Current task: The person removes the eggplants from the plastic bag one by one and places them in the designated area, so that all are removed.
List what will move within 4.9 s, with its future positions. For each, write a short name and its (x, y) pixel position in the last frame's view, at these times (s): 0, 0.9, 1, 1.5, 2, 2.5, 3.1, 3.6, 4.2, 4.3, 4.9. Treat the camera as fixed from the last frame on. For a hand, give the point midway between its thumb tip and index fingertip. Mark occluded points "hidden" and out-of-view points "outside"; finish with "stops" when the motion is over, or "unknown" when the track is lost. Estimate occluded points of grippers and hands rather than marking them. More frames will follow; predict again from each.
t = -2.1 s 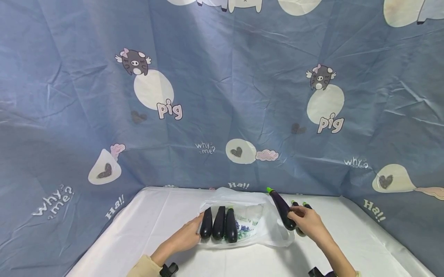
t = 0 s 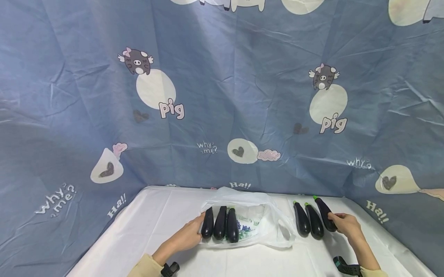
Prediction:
right hand: (327, 215) (328, 224) (328, 224) (329, 225) (329, 219) (328, 215) (322, 211) (311, 209) (293, 210) (290, 211) (273, 217)

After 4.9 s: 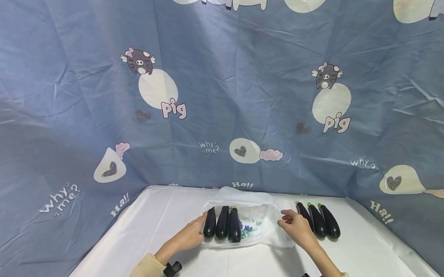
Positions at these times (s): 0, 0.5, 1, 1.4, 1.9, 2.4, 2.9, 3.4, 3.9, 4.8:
dark purple eggplant: (234, 225) (234, 225) (234, 225) (234, 225) (234, 225) (234, 225) (234, 225) (237, 226) (240, 227) (244, 231)
right hand: (276, 217) (263, 220) (247, 222) (238, 223) (232, 223) (230, 225) (232, 226) (235, 226) (238, 227) (242, 231)

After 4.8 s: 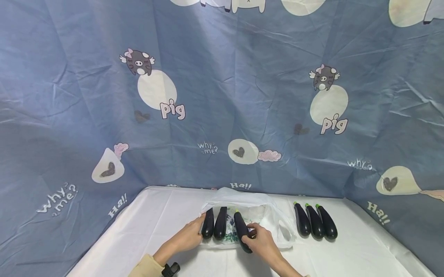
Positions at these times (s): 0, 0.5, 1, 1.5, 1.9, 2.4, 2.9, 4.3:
dark purple eggplant: (242, 232) (241, 235) (247, 231) (254, 227) (266, 220) (291, 207) (306, 205) (335, 212)
right hand: (240, 232) (240, 236) (245, 233) (252, 229) (265, 222) (291, 209) (306, 206) (336, 212)

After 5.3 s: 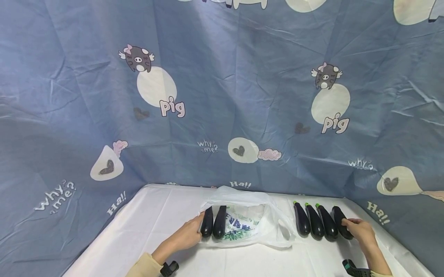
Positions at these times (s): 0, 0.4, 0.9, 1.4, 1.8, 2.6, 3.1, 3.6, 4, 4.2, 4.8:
right hand: (341, 222) (341, 226) (342, 227) (343, 224) (344, 219) (333, 211) (316, 208) (304, 209) (295, 211) (290, 213) (276, 220)

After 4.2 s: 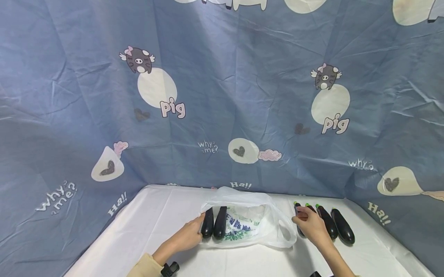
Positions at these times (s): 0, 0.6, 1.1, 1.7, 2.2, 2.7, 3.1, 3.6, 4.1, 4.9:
right hand: (291, 213) (277, 221) (271, 222) (255, 224) (236, 224) (224, 222) (218, 221) (215, 225) (217, 227) (221, 230)

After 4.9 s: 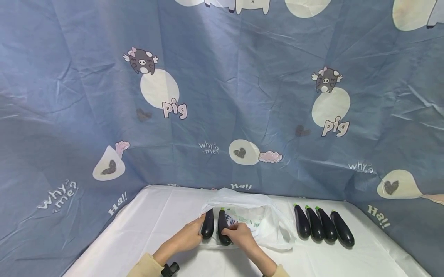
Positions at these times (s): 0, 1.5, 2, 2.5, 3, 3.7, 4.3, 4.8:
dark purple eggplant: (223, 227) (237, 236) (243, 235) (259, 227) (280, 216) (313, 210) (330, 211) (347, 215)
right hand: (221, 231) (237, 241) (243, 239) (259, 230) (280, 218) (314, 210) (331, 214) (346, 218)

